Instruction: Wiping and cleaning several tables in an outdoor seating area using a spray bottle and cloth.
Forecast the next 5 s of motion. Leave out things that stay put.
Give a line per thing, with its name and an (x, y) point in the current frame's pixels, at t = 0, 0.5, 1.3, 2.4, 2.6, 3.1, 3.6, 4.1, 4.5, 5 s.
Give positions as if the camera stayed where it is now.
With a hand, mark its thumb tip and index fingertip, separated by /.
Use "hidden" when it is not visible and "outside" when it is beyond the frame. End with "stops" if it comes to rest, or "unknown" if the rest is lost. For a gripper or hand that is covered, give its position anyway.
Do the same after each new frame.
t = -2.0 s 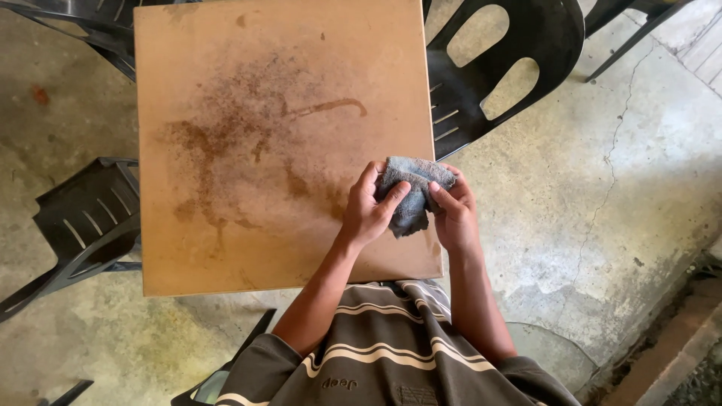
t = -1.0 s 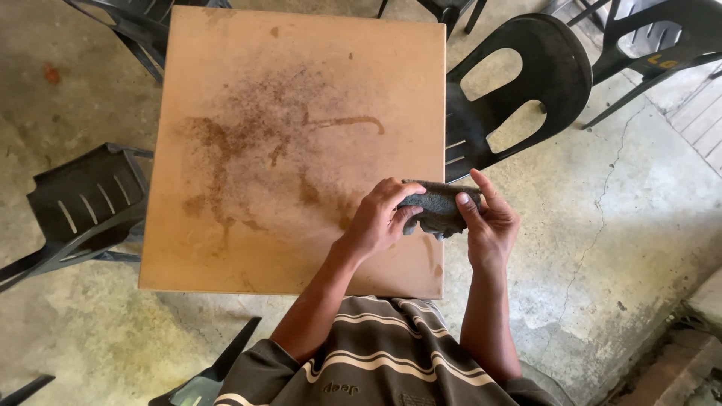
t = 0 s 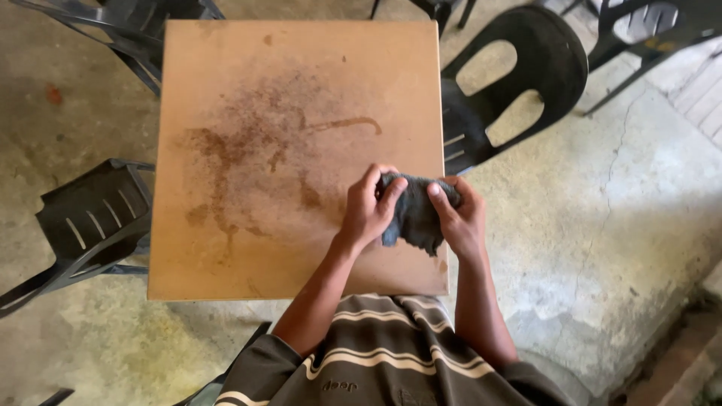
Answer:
dark grey cleaning cloth: (416, 211) (424, 198) (423, 185) (420, 181) (428, 186) (441, 186) (437, 192) (412, 216) (417, 215) (432, 242)
pink spray bottle: hidden (390, 234) (390, 234) (390, 234) (390, 234) (390, 234) (390, 234) (390, 234) (378, 233) (407, 254)
left hand: (404, 180)/(395, 172) (410, 183)/(394, 160) (404, 175)/(396, 173) (419, 191)/(406, 147) (417, 191)/(405, 148) (420, 197)/(410, 165) (416, 182)/(409, 173) (403, 189)/(398, 177) (387, 239)/(377, 194) (406, 242)/(418, 226)
right hand: (434, 186)/(435, 188) (431, 191)/(429, 181) (443, 182)/(456, 158) (451, 180)/(440, 172) (454, 189)/(437, 174) (453, 193)/(462, 184) (471, 193)/(484, 186) (427, 208)/(401, 195) (448, 202)/(415, 190) (457, 238)/(434, 224)

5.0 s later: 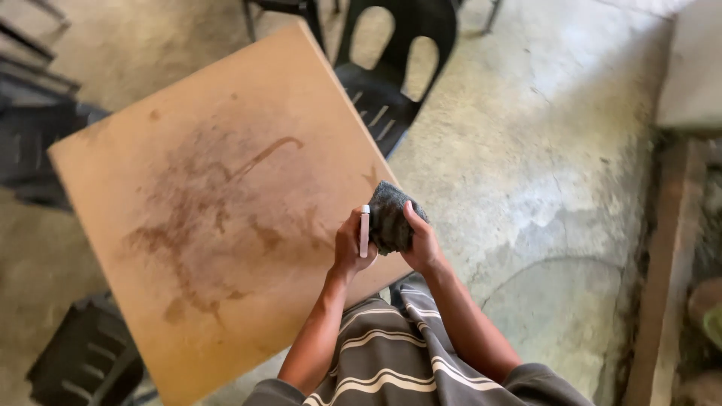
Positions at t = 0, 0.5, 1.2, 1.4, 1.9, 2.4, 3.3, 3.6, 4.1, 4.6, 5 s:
dark grey cleaning cloth: (391, 219) (564, 239) (716, 126) (716, 55) outside outside outside outside outside outside outside
pink spray bottle: (365, 242) (584, 242) outside outside outside outside outside outside outside outside outside
left hand: (369, 230)/(372, 211) (540, 245)/(565, 225) (677, 122)/(696, 102) (708, 32)/(716, 18) outside outside outside outside outside outside outside
right hand: (410, 203)/(386, 202) (602, 244)/(571, 220) outside/(708, 110) outside/(713, 43) outside outside outside outside outside outside outside

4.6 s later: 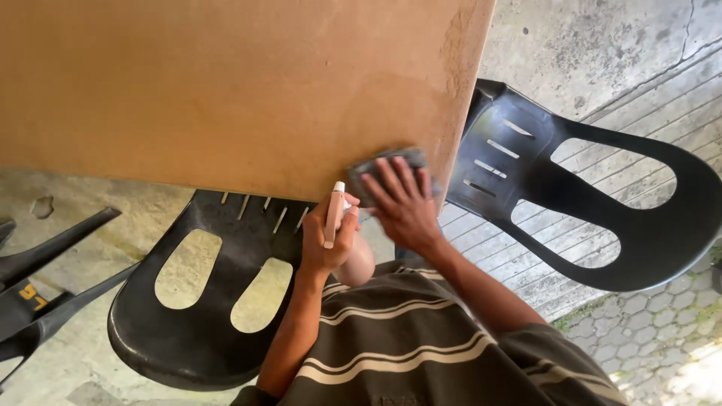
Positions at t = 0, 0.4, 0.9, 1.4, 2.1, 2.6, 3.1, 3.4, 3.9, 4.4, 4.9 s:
dark grey cleaning cloth: (390, 178) (388, 159) (427, 143) (428, 138) (411, 63) (352, 132) (328, 156) (338, 155) (317, 153) (317, 157) (317, 159)
pink spray bottle: (347, 244) (389, 228) (422, 208) (378, 194) (386, 197) (359, 246) (334, 269) (336, 263) (329, 264) (320, 261) (326, 255)
left hand: (353, 210)/(355, 202) (397, 192)/(395, 186) (430, 167)/(428, 159) (391, 148)/(394, 149) (378, 158)/(381, 152) (347, 213)/(343, 197) (325, 237)/(325, 226) (326, 232)/(326, 221) (317, 234)/(316, 222) (308, 231)/(307, 218) (315, 225)/(315, 214)
right hand: (366, 208)/(364, 174) (372, 204)/(359, 164) (412, 187)/(411, 148) (402, 163)/(415, 127) (389, 112)/(379, 72) (350, 159)/(342, 131) (309, 181)/(303, 141) (316, 182)/(307, 145) (299, 179)/(288, 143) (301, 185)/(288, 151) (300, 186)/(288, 151)

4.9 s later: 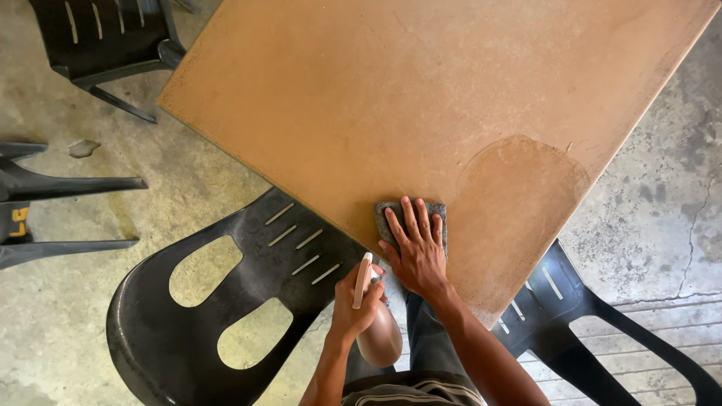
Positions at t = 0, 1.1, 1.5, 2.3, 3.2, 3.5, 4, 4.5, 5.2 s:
dark grey cleaning cloth: (411, 228) (411, 227) (393, 209) (392, 178) (404, 148) (372, 193) (389, 188) (397, 147) (401, 140)
pink spray bottle: (376, 317) (385, 306) (398, 303) (385, 288) (422, 293) (408, 290) (400, 263) (420, 235) (438, 215)
left hand: (379, 284)/(382, 273) (383, 270)/(382, 258) (387, 268)/(385, 256) (377, 250)/(376, 239) (398, 260)/(398, 251) (385, 260)/(371, 241) (374, 229)/(370, 217) (391, 206)/(386, 194) (411, 185)/(404, 172)
right hand: (382, 243)/(390, 210) (386, 247)/(389, 211) (383, 234)/(373, 201) (368, 203)/(365, 167) (379, 174)/(377, 141) (366, 227)/(345, 199) (387, 223)/(363, 200) (388, 181)/(370, 152) (394, 168)/(376, 138)

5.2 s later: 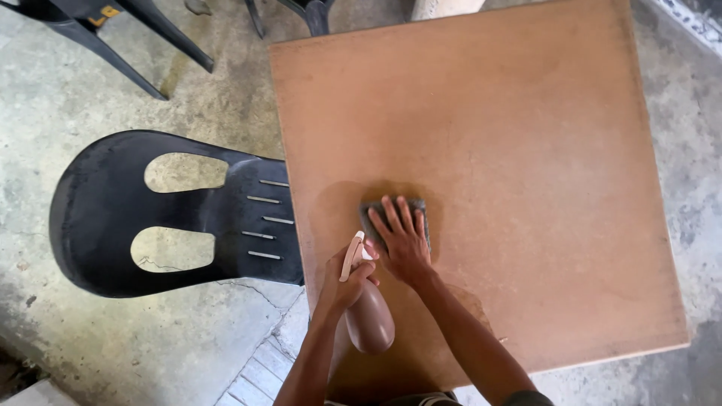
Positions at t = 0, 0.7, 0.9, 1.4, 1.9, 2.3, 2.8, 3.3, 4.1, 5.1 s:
dark grey cleaning cloth: (395, 224) (473, 256) (470, 257) (467, 258) (472, 258) (480, 258) (436, 263) (452, 262) (457, 263) (510, 257)
pink spray bottle: (365, 300) (394, 324) (388, 328) (405, 328) (415, 320) (411, 324) (405, 330) (411, 347) (466, 339) (536, 381)
left hand: (368, 262)/(373, 249) (416, 296)/(422, 293) (408, 300)/(415, 296) (424, 299)/(427, 295) (427, 288)/(431, 283) (426, 293)/(429, 289) (421, 303)/(427, 299) (430, 317)/(436, 313) (459, 303)/(459, 294) (519, 349)/(513, 335)
right hand: (373, 238)/(380, 207) (464, 263)/(476, 247) (460, 262)/(472, 247) (444, 265)/(464, 244) (439, 273)/(452, 243) (448, 270)/(464, 244) (418, 279)/(428, 249) (422, 274)/(438, 243) (440, 285)/(436, 253) (512, 271)/(498, 248)

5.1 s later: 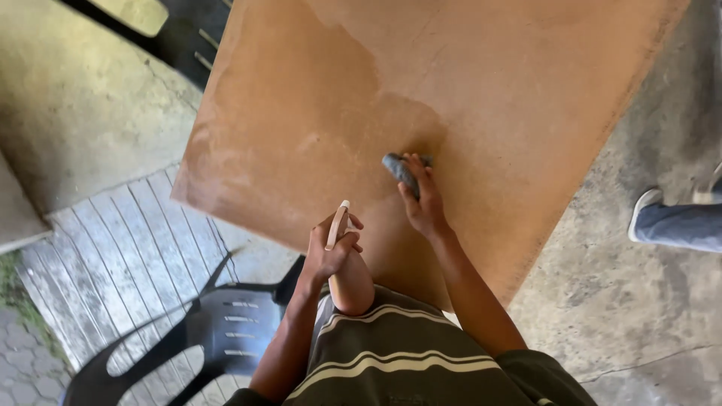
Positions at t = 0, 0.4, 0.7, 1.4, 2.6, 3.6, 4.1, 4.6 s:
dark grey cleaning cloth: (405, 173) (403, 181) (364, 252) (441, 235) (429, 203) (476, 249) (504, 277) (532, 217)
pink spray bottle: (347, 265) (358, 324) (347, 337) (403, 328) (473, 321) (547, 363) (555, 363) (571, 294)
left hand: (352, 235)/(357, 225) (364, 288)/(367, 287) (348, 308)/(353, 298) (402, 300)/(407, 284) (453, 299)/(452, 293) (522, 350)/(513, 336) (534, 344)/(529, 334) (548, 274)/(540, 260)
right hand: (398, 186)/(401, 160) (392, 191)/(395, 168) (353, 274)/(348, 243) (423, 258)/(423, 227) (423, 228)/(410, 203) (478, 268)/(458, 252) (516, 301)/(489, 290) (534, 241)/(513, 224)

